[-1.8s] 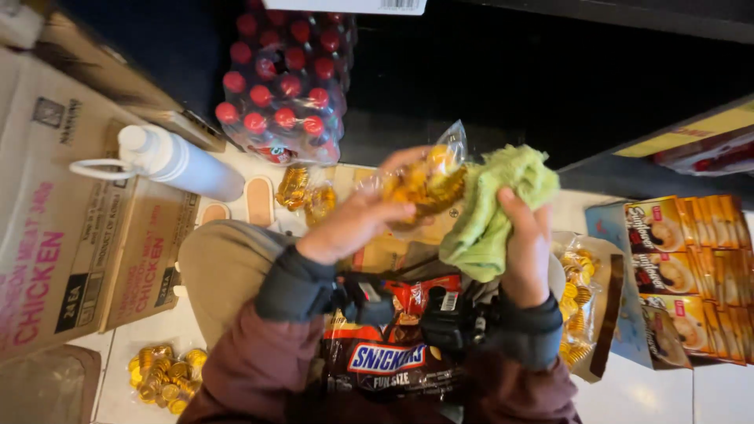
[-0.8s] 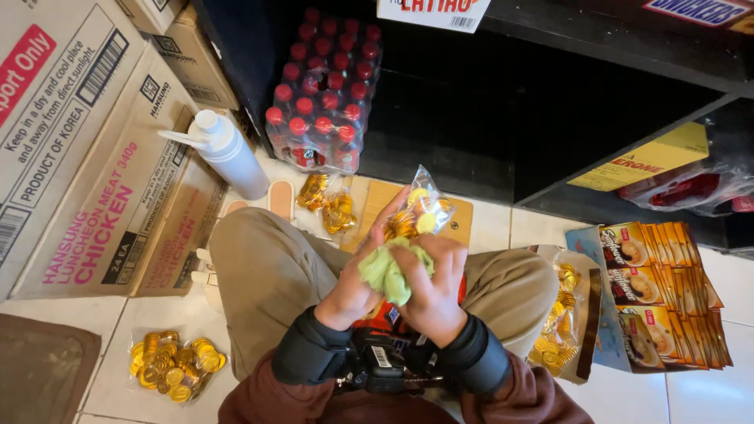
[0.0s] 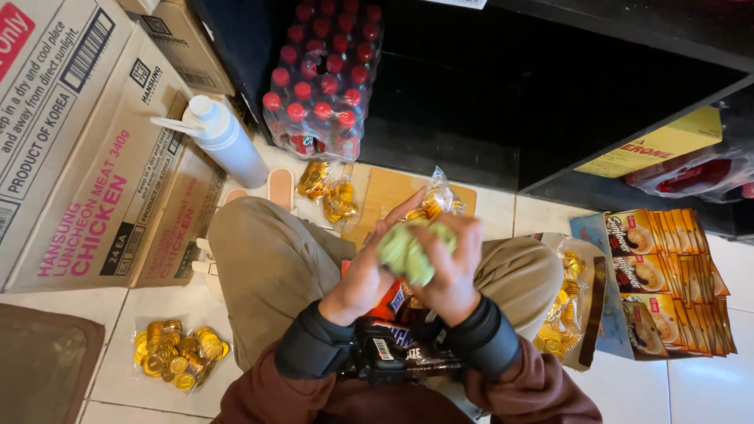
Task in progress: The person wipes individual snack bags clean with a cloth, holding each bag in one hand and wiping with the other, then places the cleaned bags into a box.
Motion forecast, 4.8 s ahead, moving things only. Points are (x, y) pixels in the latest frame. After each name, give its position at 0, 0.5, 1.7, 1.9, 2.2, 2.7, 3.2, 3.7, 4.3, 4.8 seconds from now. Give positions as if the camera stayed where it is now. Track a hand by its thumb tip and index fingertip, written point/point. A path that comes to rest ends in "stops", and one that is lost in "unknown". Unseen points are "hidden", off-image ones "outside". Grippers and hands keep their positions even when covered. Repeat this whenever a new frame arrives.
green cloth: (412, 251) (393, 263) (437, 220) (398, 266) (457, 221) (462, 256) (396, 287) (449, 215) (425, 227) (385, 268)
clear bag of gold coins: (429, 207) (416, 212) (405, 241) (417, 217) (410, 245) (407, 244) (394, 227) (407, 257) (398, 258) (404, 218)
left hand: (376, 220)/(421, 195) (368, 221)/(411, 192) (375, 227)/(417, 204) (368, 228)/(406, 212) (370, 233)/(414, 211) (365, 222)/(391, 220) (358, 235)/(381, 199) (374, 247)/(412, 211) (368, 241)/(405, 208) (348, 237)/(393, 203)
right hand: (400, 259)/(410, 229) (395, 264)/(399, 234) (436, 232)/(446, 204) (399, 270)/(406, 243) (449, 227)/(454, 211) (438, 252)/(445, 223) (395, 291)/(400, 267) (432, 225)/(444, 200) (420, 236)/(426, 210) (377, 281)/(387, 248)

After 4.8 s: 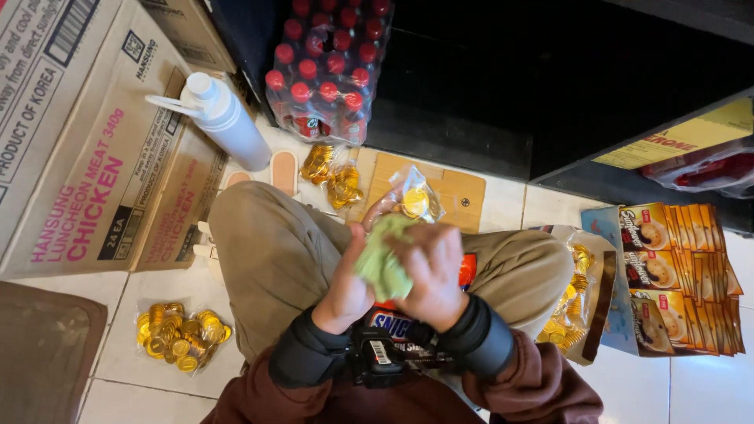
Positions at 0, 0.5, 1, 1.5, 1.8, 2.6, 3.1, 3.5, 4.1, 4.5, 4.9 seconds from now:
green cloth: (385, 257) (388, 255) (443, 218) (319, 285) (232, 333) (252, 345) (255, 291) (418, 175) (420, 190) stops
clear bag of gold coins: (406, 206) (401, 203) (389, 257) (230, 318) (142, 394) (183, 380) (175, 377) (166, 362) (165, 365) (174, 350) (175, 349)
clear bag of gold coins: (180, 336) (180, 336) (180, 336) (180, 336) (180, 336) (180, 336) (180, 336) (180, 336) (180, 336) (180, 336) (204, 363)
left hand: (348, 225)/(395, 190) (360, 225)/(393, 188) (383, 258)/(396, 209) (198, 300)/(207, 299) (117, 412)/(114, 404) (172, 396)/(159, 398) (161, 393)/(153, 397) (173, 365)/(157, 374) (175, 361)/(152, 364) (188, 361)/(138, 365) (182, 360)/(136, 349)
right hand: (376, 270)/(388, 237) (391, 258)/(399, 227) (426, 211)/(437, 200) (253, 300)/(251, 276) (165, 348)/(162, 342) (196, 357)/(194, 348) (193, 297)/(189, 281) (410, 160)/(396, 157) (392, 156)/(396, 137) (186, 312)/(188, 291) (195, 347)/(225, 303)

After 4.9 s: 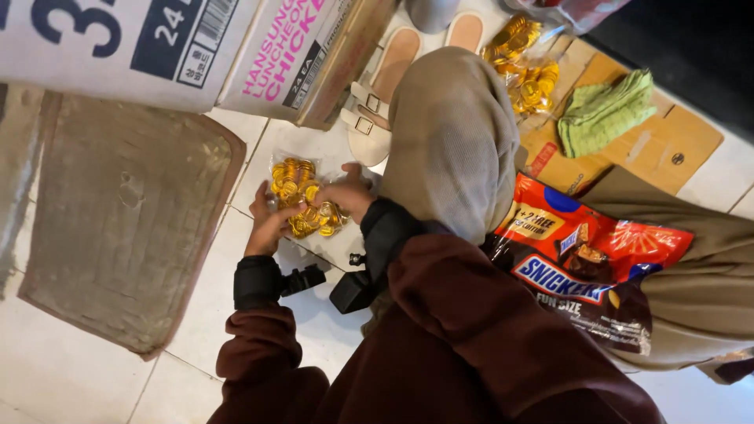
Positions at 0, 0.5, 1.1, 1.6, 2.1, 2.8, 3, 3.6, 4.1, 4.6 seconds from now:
clear bag of gold coins: (297, 194) (308, 196) (304, 203) (297, 194) (377, 212) outside outside outside outside hidden
clear bag of gold coins: (316, 216) (317, 211) (307, 212) (298, 201) (365, 219) outside outside outside outside outside
left hand: (302, 207)/(264, 181) (302, 197)/(289, 178) (287, 197)/(279, 180) (294, 195)/(284, 176) (321, 223)/(329, 169) outside outside outside outside outside
right hand: (316, 200)/(346, 167) (312, 213)/(321, 180) (304, 213)/(308, 196) (310, 213)/(313, 180) (485, 303)/(474, 192) outside outside outside outside outside

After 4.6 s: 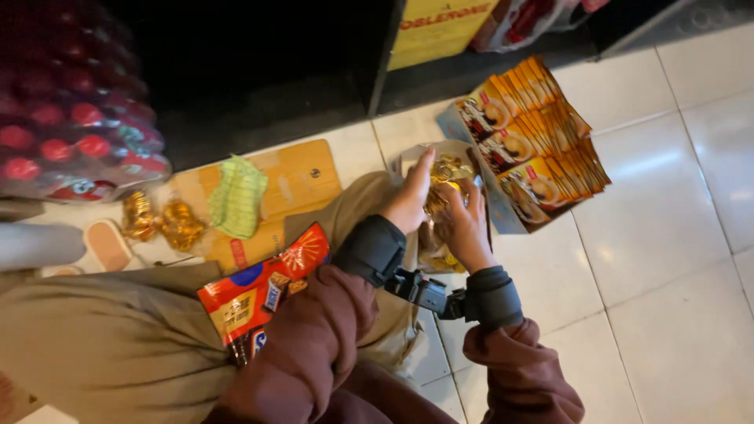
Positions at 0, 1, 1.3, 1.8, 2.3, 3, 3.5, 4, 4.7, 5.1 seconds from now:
green cloth: (238, 197) (238, 197) (213, 235) (249, 237) (216, 188) (197, 232) (226, 239) (215, 277) (194, 234) (241, 302)
clear bag of gold coins: (139, 216) (139, 216) (139, 216) (133, 266) (101, 255) (129, 304) (113, 332) (92, 305) (117, 311) (99, 284)
left hand: (430, 150)/(432, 155) (117, 260)/(133, 260) (121, 272)/(134, 270) (143, 267)/(153, 268) (101, 262)/(110, 259) (160, 313)/(99, 269) (77, 376)/(79, 281) outside/(67, 279) (18, 334)/(70, 263) (19, 325)/(43, 269)
right hand: (443, 216)/(449, 182) (316, 218)/(302, 176) (163, 250)/(144, 221) (214, 239)/(199, 226) (158, 205)/(165, 193) (111, 312)/(84, 281) (128, 311)/(114, 284) (111, 338)/(90, 322) (84, 292)/(72, 274) (139, 343)/(112, 340)

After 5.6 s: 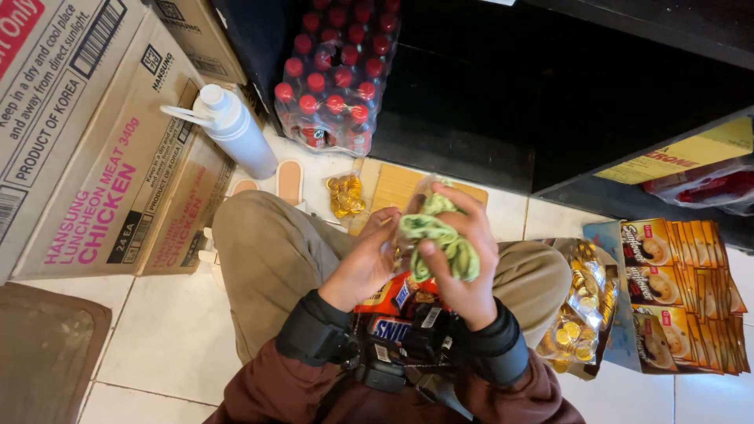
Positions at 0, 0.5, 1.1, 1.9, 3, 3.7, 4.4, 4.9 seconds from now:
green cloth: (438, 239) (402, 254) (418, 242) (530, 318) (620, 341) (642, 302) (382, 186) (374, 190)
clear bag of gold coins: (406, 236) (379, 231) (380, 241) (478, 320) (594, 317) hidden hidden hidden
left hand: (390, 221)/(401, 213) (357, 216)/(403, 210) (358, 213)/(416, 203) (471, 270)/(503, 309) (575, 335)/(590, 331) (479, 192)/(485, 203) (312, 173)/(322, 172) (322, 171)/(329, 178)
right hand: (426, 238)/(436, 216) (386, 268)/(388, 249) (401, 242)/(404, 232) (501, 336)/(520, 266) (603, 334)/(633, 332) (623, 294)/(633, 280) (393, 163)/(376, 168) (378, 170)/(364, 178)

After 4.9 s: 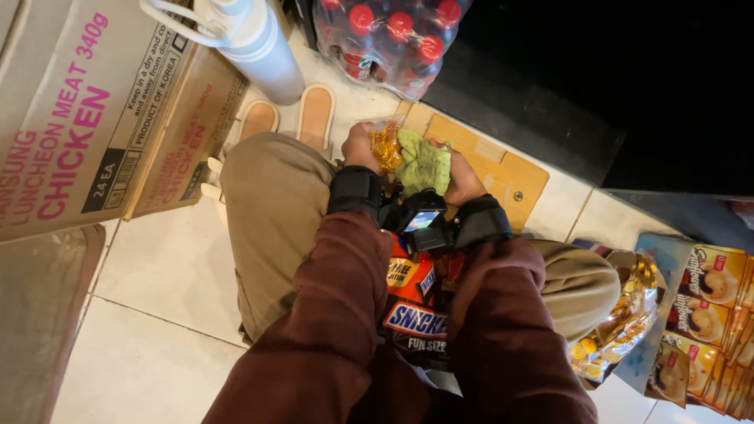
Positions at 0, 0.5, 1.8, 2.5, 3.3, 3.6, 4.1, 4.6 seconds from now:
green cloth: (423, 164) (426, 173) (524, 295) (566, 294) (512, 317) (542, 281) (530, 282) (519, 290)
clear bag of gold coins: (385, 146) (389, 153) (528, 217) (490, 264) (502, 238) (477, 263) (472, 245) (456, 234)
left hand: (363, 123)/(369, 130) (381, 145)/(377, 151) (491, 306)/(541, 230) (474, 336)/(539, 246) (474, 320)/(531, 237) (460, 311)/(517, 240) (471, 311)/(509, 224) (470, 287)/(488, 219)
right hand: (433, 138)/(413, 146) (435, 144)/(414, 154) (514, 306)/(524, 292) (546, 295)/(558, 292) (476, 316)/(498, 330) (518, 281)/(533, 288) (506, 283)/(520, 289) (497, 292)/(512, 299)

